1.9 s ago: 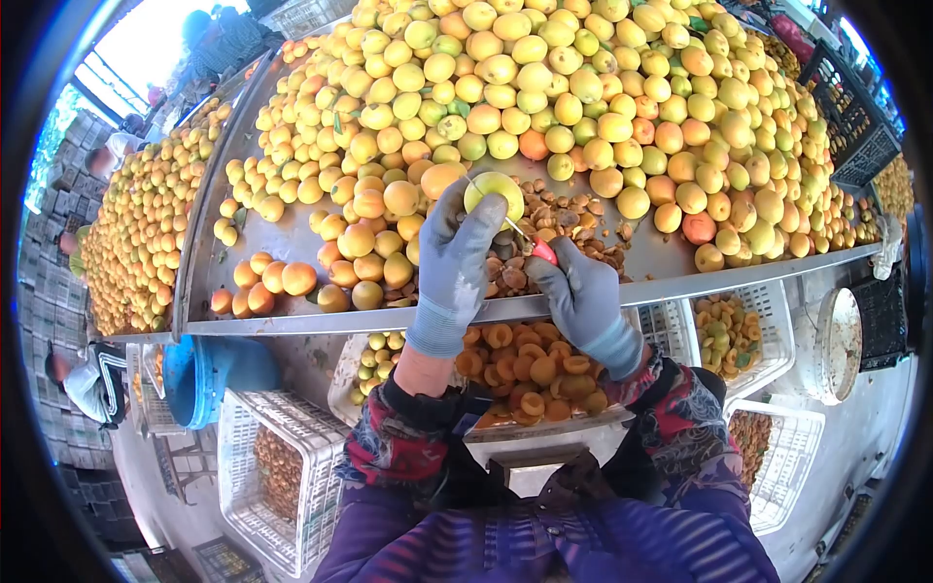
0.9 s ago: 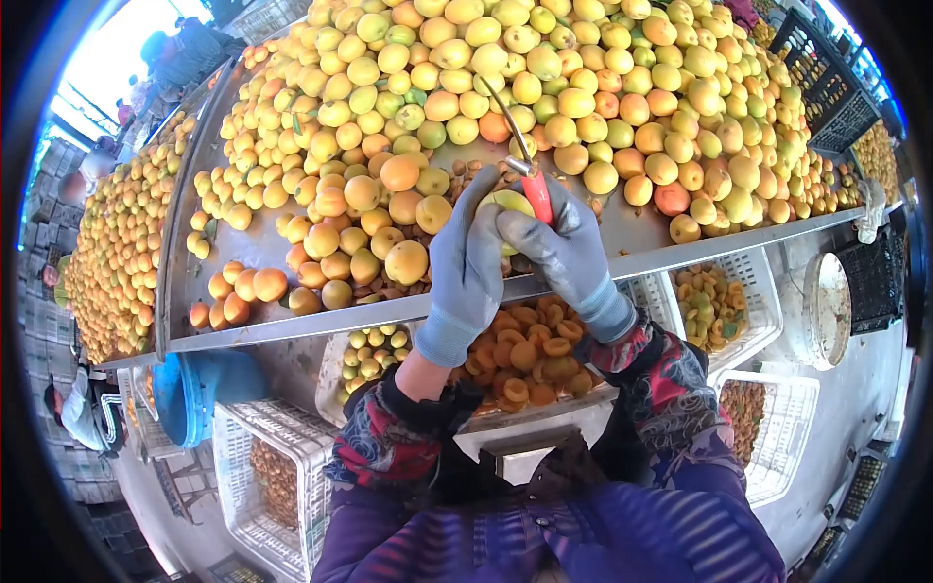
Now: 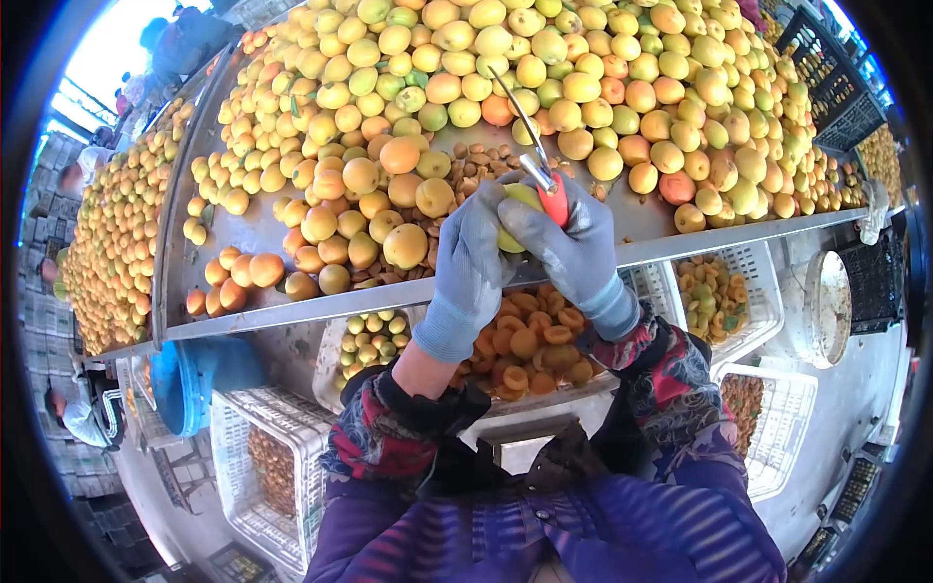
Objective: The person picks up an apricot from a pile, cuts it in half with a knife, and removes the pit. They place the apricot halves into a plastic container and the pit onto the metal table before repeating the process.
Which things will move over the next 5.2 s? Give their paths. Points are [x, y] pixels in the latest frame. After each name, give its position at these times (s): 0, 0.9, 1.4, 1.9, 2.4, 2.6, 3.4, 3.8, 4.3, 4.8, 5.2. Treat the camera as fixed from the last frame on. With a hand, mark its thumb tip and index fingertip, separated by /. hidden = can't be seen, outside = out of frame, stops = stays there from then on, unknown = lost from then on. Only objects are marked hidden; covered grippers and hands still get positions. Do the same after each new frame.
red-handled pitting knife: [547, 184] [534, 215] [581, 167] [757, 267] [687, 129] [668, 127] [650, 134] [663, 139] [658, 121] [536, 200] [768, 194]
yellow-green apricot: [518, 216] [513, 239] [514, 217] [512, 206] [532, 225] [527, 222] [548, 219] [549, 206] [514, 222] [528, 234] [736, 216]
left hand: [488, 195]/[515, 191] [483, 194]/[522, 208] [482, 185]/[523, 203] [514, 220]/[517, 154] [547, 256]/[547, 192] [545, 252]/[542, 190] [566, 244]/[560, 179] [568, 226]/[562, 182] [496, 180]/[524, 188] [506, 205]/[514, 182] [420, 242]/[409, 209]
right hand: [510, 212]/[508, 193] [506, 237]/[526, 215] [555, 198]/[544, 199] [757, 266]/[749, 259] [667, 119]/[598, 135] [649, 119]/[579, 134] [648, 122]/[599, 145] [665, 123]/[617, 135] [636, 120]/[598, 136] [515, 239]/[527, 207] [735, 202]/[743, 208]

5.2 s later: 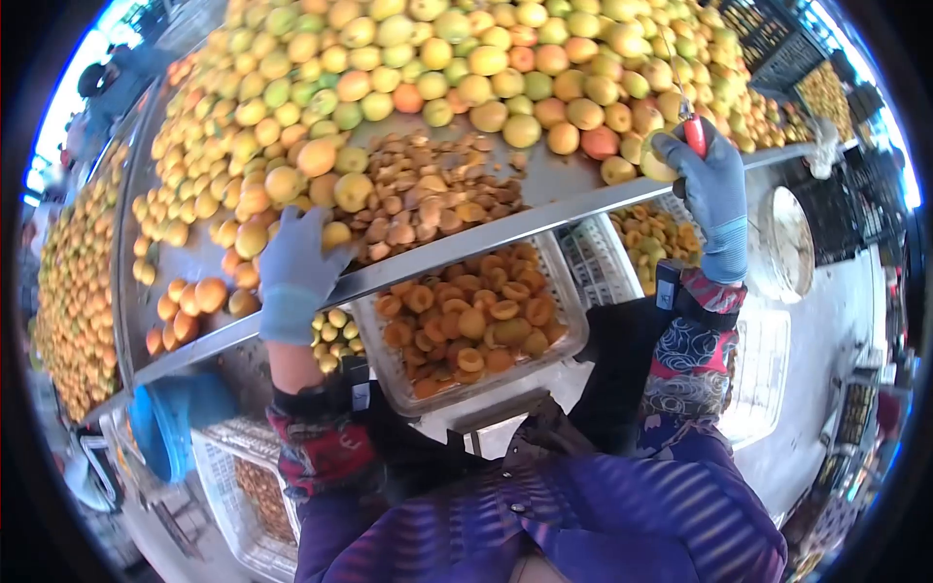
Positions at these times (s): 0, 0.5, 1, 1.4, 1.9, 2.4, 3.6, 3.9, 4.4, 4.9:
red-handled pitting knife: [692, 128] [696, 140] [399, 211] [418, 210] [418, 199] [426, 204] [419, 208] [424, 209] [423, 211] [414, 210]
large yellow-orange apricot: [333, 228] [340, 199] [338, 174] [359, 175] [369, 162] [378, 165] [350, 160] [356, 160] [355, 163] [364, 166]
left hand: [343, 238]/[327, 208] [305, 178]/[341, 170] [296, 181]/[344, 139] [337, 183]/[366, 140] [394, 183]/[353, 129] [371, 172]/[375, 141] [343, 161]/[347, 136] [310, 151]/[367, 152] [325, 157]/[359, 146] [359, 162]/[361, 140]
right hand: [656, 141]/[667, 147] [683, 139]/[654, 138] [417, 226]/[412, 241] [427, 224]/[418, 241] [422, 213]/[428, 228] [419, 219]/[436, 234] [410, 226]/[430, 231] [413, 228]/[433, 232] [412, 230]/[435, 231] [423, 226]/[417, 247]

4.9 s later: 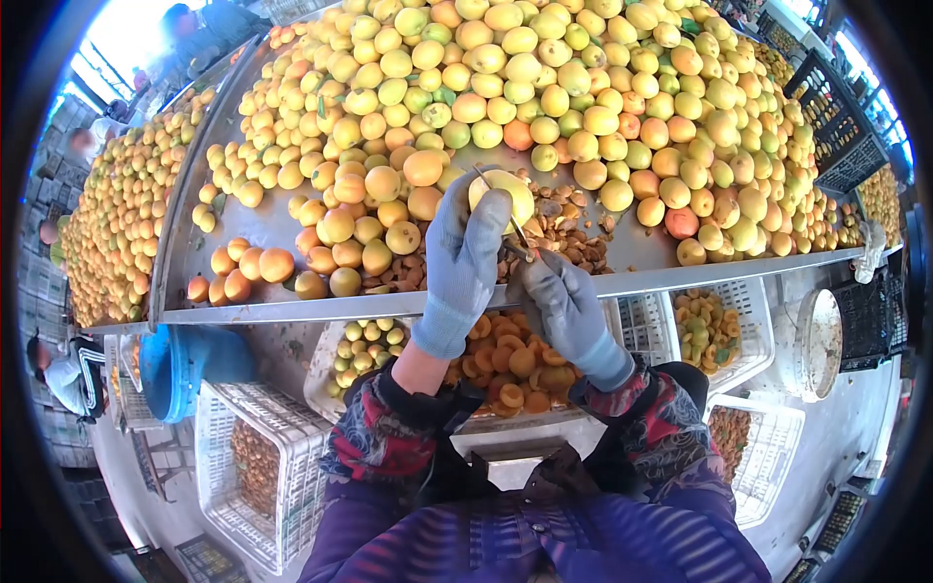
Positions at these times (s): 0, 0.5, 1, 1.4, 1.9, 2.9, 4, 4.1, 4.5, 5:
red-handled pitting knife: [528, 252] [522, 253] [526, 255] [570, 253] [575, 209] [558, 246] [554, 206] [549, 195] hidden hidden
large yellow-orange apricot: [500, 201] [503, 202] [504, 209] [490, 203] [544, 238] [533, 252] [518, 235] [501, 229] [524, 240] [524, 249]
left hand: [500, 197]/[497, 173] [485, 192]/[497, 188] [483, 196]/[500, 197] [481, 198]/[507, 206] [535, 235]/[541, 204] [510, 236]/[523, 206] [480, 209]/[511, 214] [463, 201]/[496, 208] [504, 217]/[523, 214] [513, 240]/[532, 223]
right hand: [537, 270]/[519, 285] [543, 265]/[517, 291] [537, 276]/[525, 283] [577, 265]/[539, 275] [544, 241]/[555, 221] [514, 280]/[538, 211] [548, 221]/[558, 205] [550, 214]/[559, 203] [570, 230]/[570, 220] [543, 252]/[550, 230]

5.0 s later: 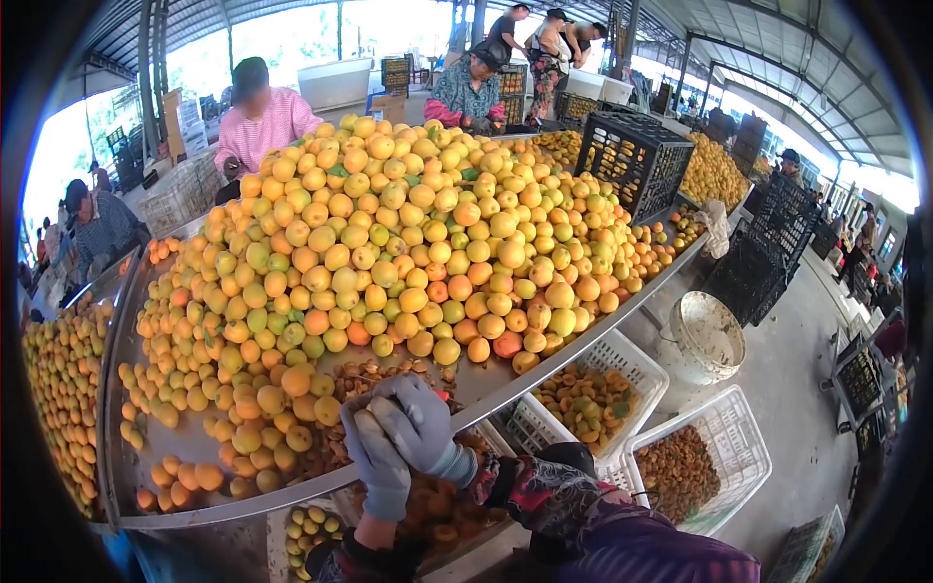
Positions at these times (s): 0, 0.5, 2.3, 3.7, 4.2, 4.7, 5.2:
red-handled pitting knife: hidden hidden [404, 397] [398, 379] [421, 346] [423, 355] [411, 360]
large yellow-orange apricot: [370, 420] hidden [371, 416] [348, 404] [374, 408] [391, 410] [396, 415]
left hand: [361, 417]/[372, 401] [360, 422]/[376, 413] [348, 403]/[379, 397] [357, 420]/[340, 377] [388, 428]/[372, 382] [411, 432]/[393, 384] [419, 430]/[400, 392]
right hand: [380, 418]/[379, 403] [368, 426]/[364, 413] [507, 348]/[498, 333] [410, 386]/[413, 375] [437, 325]/[405, 350] [445, 334]/[402, 345] [429, 340]/[396, 354]

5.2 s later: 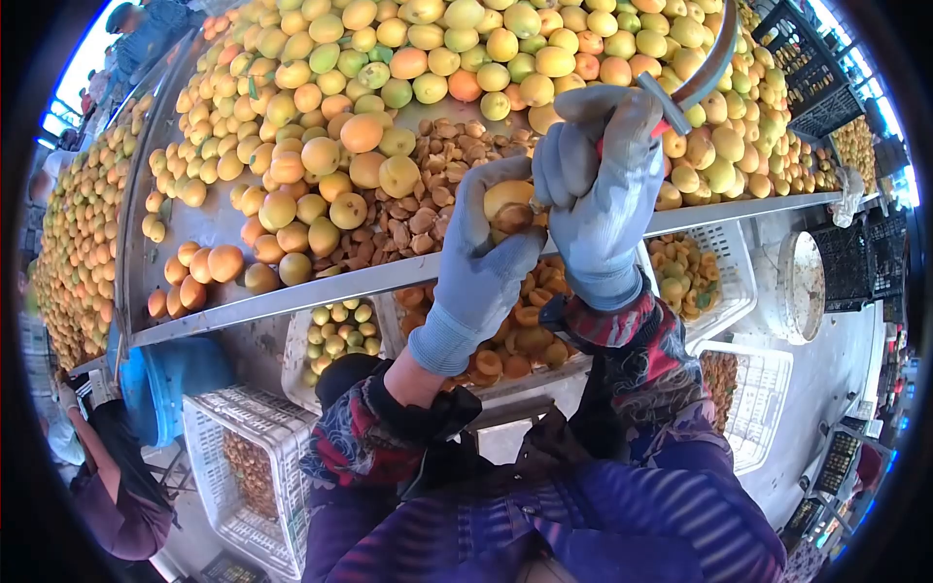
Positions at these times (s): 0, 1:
red-handled pitting knife: [659, 117] [591, 147]
right hand: [649, 104]/[567, 105] [612, 117]/[561, 126]

